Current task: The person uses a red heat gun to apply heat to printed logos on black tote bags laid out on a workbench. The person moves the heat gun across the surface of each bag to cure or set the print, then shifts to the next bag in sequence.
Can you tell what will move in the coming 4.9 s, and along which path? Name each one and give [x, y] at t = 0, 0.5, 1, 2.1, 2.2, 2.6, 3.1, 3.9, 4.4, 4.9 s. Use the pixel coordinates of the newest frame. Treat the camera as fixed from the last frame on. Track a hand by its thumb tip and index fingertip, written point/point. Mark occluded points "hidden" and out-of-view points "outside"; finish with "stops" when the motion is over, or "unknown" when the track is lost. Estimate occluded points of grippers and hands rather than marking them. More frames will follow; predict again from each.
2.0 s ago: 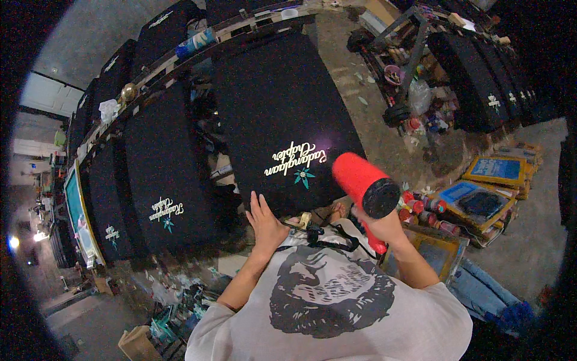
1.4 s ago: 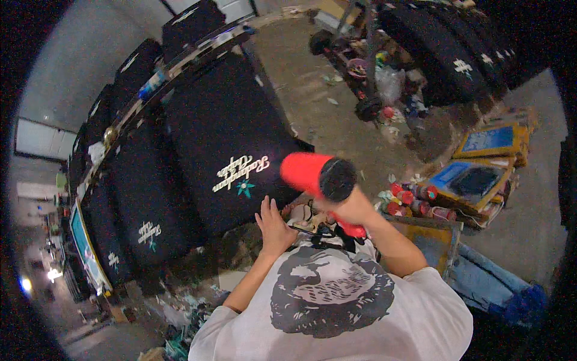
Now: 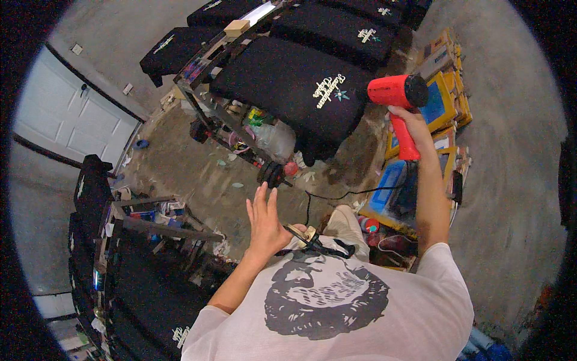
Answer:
red heat gun: [395, 96] [377, 76] [376, 80] [358, 77] [356, 81] [357, 70] [374, 66] [373, 84] [363, 79] [367, 78]
left hand: [302, 228]/[275, 188] [342, 161]/[308, 134] [351, 132]/[315, 117] [344, 139]/[312, 128] [344, 140]/[312, 127] [346, 137]/[314, 124] [345, 134]/[312, 123] [341, 134]/[312, 120] [342, 137]/[309, 126] [342, 141]/[309, 128]
right hand: [390, 108]/[389, 110] [378, 90]/[378, 89] [382, 95]/[378, 92] [364, 90]/[359, 83] [366, 95]/[361, 89] [363, 80]/[363, 80] [374, 81]/[373, 78] [383, 99]/[378, 96] [371, 91]/[367, 88] [374, 93]/[367, 87]

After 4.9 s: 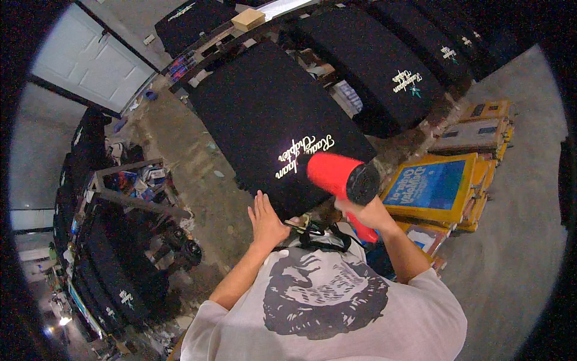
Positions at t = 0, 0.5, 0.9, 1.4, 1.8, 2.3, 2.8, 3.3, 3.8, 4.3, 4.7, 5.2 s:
red heat gun: [343, 178] [381, 172] [367, 162] [454, 136] [478, 148] [493, 130] [451, 107] [447, 90] [447, 91] [441, 89] [441, 75] [440, 85]
left hand: [293, 219]/[262, 194] [307, 216]/[274, 189] [314, 195]/[283, 171] [319, 196]/[291, 171] [322, 182]/[292, 157] [361, 181]/[344, 152] [407, 153]/[390, 121] [405, 132]/[384, 108] [404, 130]/[383, 108] [404, 130]/[385, 108] [407, 129]/[385, 107] [409, 128]/[387, 109]
right hand: [337, 206]/[336, 189] [380, 196]/[381, 185] [364, 191]/[362, 181] [445, 156]/[440, 149] [472, 166]/[467, 158] [488, 139]/[483, 137] [455, 120]/[452, 118] [447, 103]/[444, 99] [446, 104]/[442, 95] [444, 103]/[437, 90] [440, 91]/[439, 88] [446, 95]/[443, 91]

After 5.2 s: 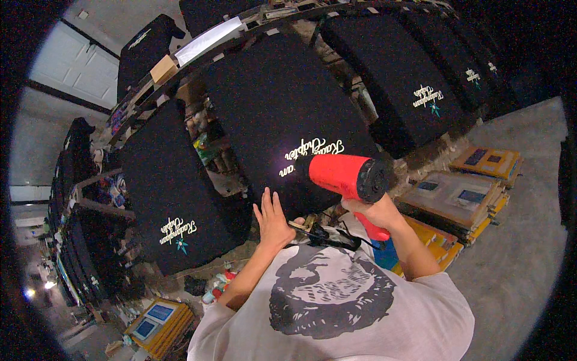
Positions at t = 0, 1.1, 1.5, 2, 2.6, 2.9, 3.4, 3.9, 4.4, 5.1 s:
red heat gun: [345, 178] [387, 181] [357, 187] [356, 164] [358, 187] [347, 193] [402, 170] [483, 156] [467, 135] [467, 122]
left hand: [301, 218]/[273, 193] [305, 217]/[277, 190] [299, 216]/[269, 188] [297, 216]/[263, 191] [302, 216]/[271, 189] [302, 211]/[271, 184] [320, 199]/[296, 168] [324, 206]/[303, 175] [395, 198]/[381, 161] [420, 162]/[408, 129]
right hand: [348, 197]/[349, 186] [379, 208]/[381, 192] [353, 215]/[351, 191] [347, 195]/[348, 182] [355, 216]/[355, 199] [349, 217]/[350, 199] [389, 194]/[390, 186] [472, 166]/[465, 161] [469, 147]/[466, 144] [469, 137]/[466, 130]

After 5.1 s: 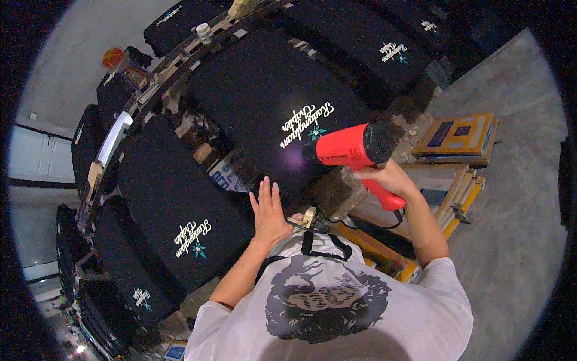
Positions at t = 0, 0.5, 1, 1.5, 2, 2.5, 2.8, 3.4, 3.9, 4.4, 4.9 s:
red heat gun: [352, 148] [360, 124] [343, 131] [339, 121] [341, 122] [373, 117] [380, 119] [358, 121] [354, 104] [342, 131] [394, 93]
left hand: [301, 215]/[274, 184] [302, 194]/[269, 169] [311, 189]/[274, 168] [312, 184]/[274, 167] [316, 183]/[278, 167] [322, 180]/[285, 160] [322, 180]/[287, 159] [316, 184]/[280, 169] [316, 182]/[277, 169] [320, 184]/[279, 174] [348, 164]/[310, 147]
right hand: [357, 171]/[356, 159] [353, 155]/[353, 142] [342, 156]/[339, 134] [342, 145]/[337, 128] [345, 149]/[339, 130] [370, 142]/[368, 126] [378, 145]/[375, 129] [362, 140]/[357, 123] [354, 132]/[348, 114] [351, 148]/[340, 128] [403, 111]/[396, 99]

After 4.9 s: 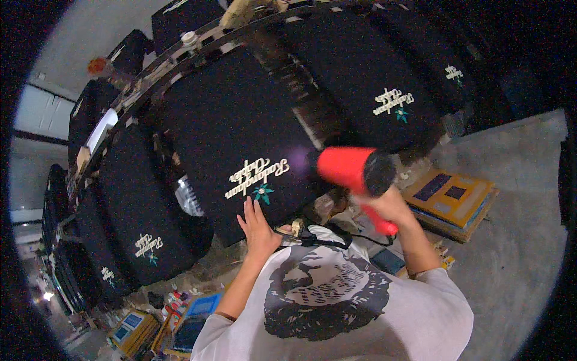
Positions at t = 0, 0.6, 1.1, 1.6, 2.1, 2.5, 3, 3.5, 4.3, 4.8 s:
red heat gun: [355, 171] [446, 130] [436, 128] [436, 115] [431, 105] [424, 105] [436, 101] [437, 109] [448, 109] [435, 102]
left hand: [290, 226]/[254, 201] [376, 192]/[352, 161] [396, 171]/[373, 139] [391, 163]/[365, 134] unknown
right hand: [354, 199]/[356, 177] [439, 146]/[439, 140] [439, 146]/[437, 140] [433, 135]/[433, 131] [429, 123]/[426, 120] [427, 121]/[425, 119] [433, 116]/[432, 114] [437, 125]/[435, 122] [450, 123]/[446, 120] [435, 119]/[433, 110]

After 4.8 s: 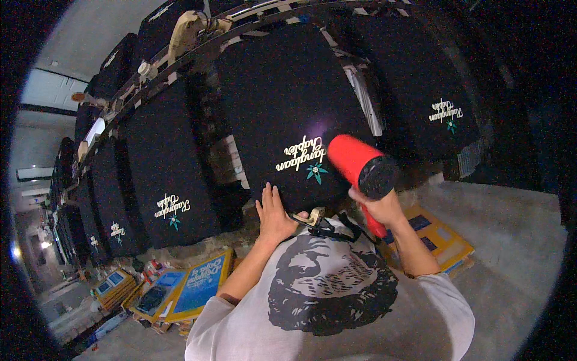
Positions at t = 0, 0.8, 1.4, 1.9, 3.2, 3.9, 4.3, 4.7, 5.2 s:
red heat gun: [362, 168] [355, 193] [504, 166] [484, 145] [478, 126] [476, 127] [480, 137] [484, 137] [485, 135]
right hand: [350, 194]/[355, 179] [358, 212]/[360, 194] [495, 171]/[488, 174] [479, 159]/[476, 156] [474, 141]/[473, 141] [472, 141]/[471, 140] [480, 152]/[477, 148] stops

